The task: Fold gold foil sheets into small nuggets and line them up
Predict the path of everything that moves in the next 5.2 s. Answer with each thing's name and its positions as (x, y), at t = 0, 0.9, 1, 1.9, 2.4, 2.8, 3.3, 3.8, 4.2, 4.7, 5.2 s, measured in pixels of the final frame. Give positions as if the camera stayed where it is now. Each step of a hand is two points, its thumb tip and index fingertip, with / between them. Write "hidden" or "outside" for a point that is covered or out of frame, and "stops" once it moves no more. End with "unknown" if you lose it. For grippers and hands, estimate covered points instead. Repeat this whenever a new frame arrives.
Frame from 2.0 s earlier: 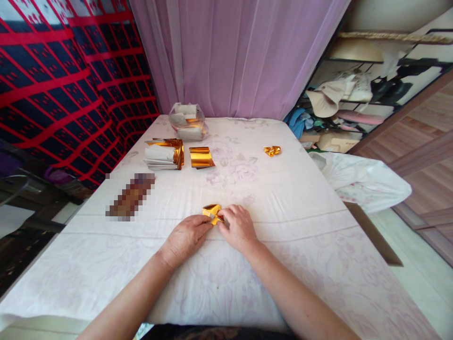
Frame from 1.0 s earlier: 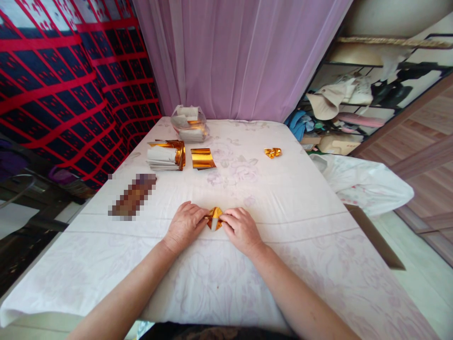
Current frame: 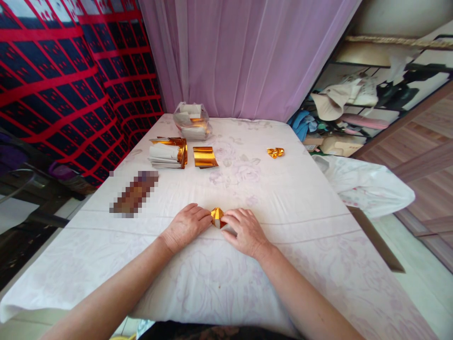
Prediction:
folded gold foil nugget: (217, 217) (217, 213) (216, 213) (217, 213) (215, 213) (216, 213) (216, 213) (220, 206) (224, 193) stops
left hand: (210, 222)/(212, 221) (209, 214)/(209, 216) (209, 214)/(209, 216) (209, 215)/(217, 211) (212, 216)/(215, 211) (209, 213)/(214, 210) (210, 216)/(215, 209) (213, 204)/(214, 208) (215, 191)/(217, 193) (215, 193)/(218, 193) (217, 196)/(219, 197)
right hand: (224, 229)/(220, 221) (224, 214)/(224, 217) (224, 214)/(223, 214) (224, 213)/(223, 215) (219, 213)/(218, 209) (219, 216)/(217, 209) (222, 217)/(220, 215) (228, 205)/(227, 211) (231, 194)/(227, 194) (233, 195)/(232, 203) (233, 196)/(232, 205)

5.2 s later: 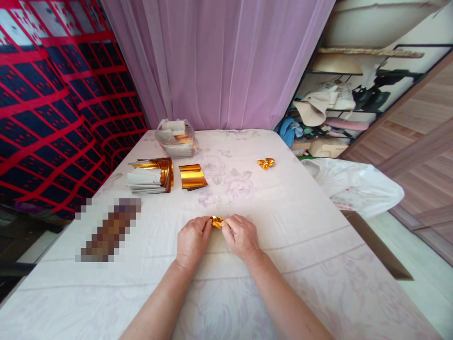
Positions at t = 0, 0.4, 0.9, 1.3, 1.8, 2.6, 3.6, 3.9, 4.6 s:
folded gold foil nugget: (217, 222) (219, 223) (220, 220) (218, 222) (220, 222) (246, 175) (257, 162) stops
left hand: (209, 221)/(211, 221) (211, 223)/(213, 223) (210, 222)/(210, 226) (210, 222)/(211, 226) (210, 221)/(210, 225) (194, 205)/(196, 206) (196, 206)/(196, 206) (193, 205)/(195, 205) (190, 204)/(192, 203)
right hand: (226, 221)/(226, 231) (226, 221)/(227, 232) (229, 218)/(228, 226) (227, 221)/(227, 229) (228, 222)/(227, 229) (252, 181)/(251, 185) (256, 167)/(258, 171) (248, 171)/(248, 176) (198, 189)/(197, 184)

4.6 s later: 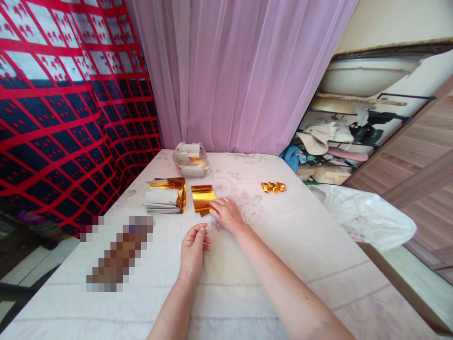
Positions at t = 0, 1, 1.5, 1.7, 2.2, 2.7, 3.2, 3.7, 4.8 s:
gold foil sheet with white back: (204, 199) (217, 208) (237, 218) (243, 223) (246, 237) (242, 238) (239, 261) stops
left hand: (207, 227)/(206, 226) (206, 227)/(206, 225) (211, 233)/(209, 224) (233, 255)/(237, 235) (233, 255)/(243, 237) (234, 255)/(240, 251) (228, 259)/(232, 240) (229, 261)/(231, 248) (226, 251)/(225, 246)
right hand: (211, 210)/(209, 205) (228, 213)/(223, 213) (252, 225)/(252, 226) (256, 235)/(255, 235) (247, 251)/(244, 260) (260, 257)/(259, 246) (249, 261)/(254, 271) (249, 258)/(245, 246) (247, 254)/(245, 254)

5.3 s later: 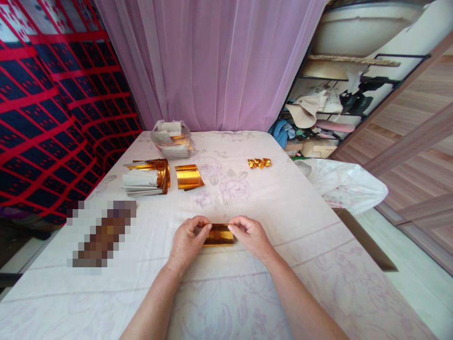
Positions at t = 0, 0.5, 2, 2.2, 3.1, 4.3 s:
left hand: (208, 226)/(209, 227) (208, 225)/(206, 219) (208, 228)/(210, 230) (208, 228)/(210, 227) (212, 238)/(212, 228) (211, 238)/(211, 228)
right hand: (230, 225)/(229, 229) (230, 226)/(228, 229) (229, 226)/(228, 229) (229, 226)/(229, 227) (229, 232)/(226, 228) (227, 239)/(223, 240)

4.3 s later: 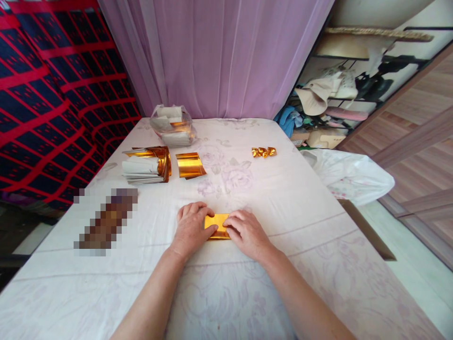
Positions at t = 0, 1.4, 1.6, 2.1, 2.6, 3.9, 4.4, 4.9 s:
left hand: (213, 226)/(213, 217) (213, 225)/(213, 216) (214, 225)/(213, 216) (213, 225)/(213, 216) (213, 225)/(213, 216) (212, 238)/(213, 217) (205, 239)/(213, 218) (206, 239)/(214, 218)
right hand: (228, 228)/(224, 228) (239, 227)/(228, 226) (231, 224)/(224, 224) (222, 233)/(221, 237) (230, 238)/(222, 240) (230, 235)/(226, 238) (230, 235)/(227, 239) (219, 238)/(222, 238)

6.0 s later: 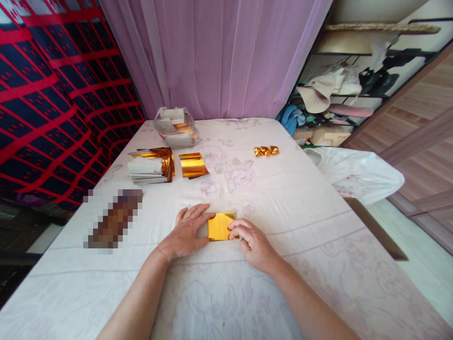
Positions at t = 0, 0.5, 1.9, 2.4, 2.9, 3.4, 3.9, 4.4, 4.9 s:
left hand: (203, 238)/(215, 217) (211, 231)/(215, 216) (213, 237)/(215, 215) (212, 237)/(215, 214) (214, 237)/(215, 214) (213, 236)/(215, 214) (218, 236)/(224, 218) (211, 234)/(213, 210) (202, 234)/(211, 209)
right hand: (246, 243)/(230, 241) (238, 235)/(227, 234) (238, 268)/(232, 236) (228, 231)/(227, 235) (228, 236)/(229, 239) (238, 236)/(240, 238) stops

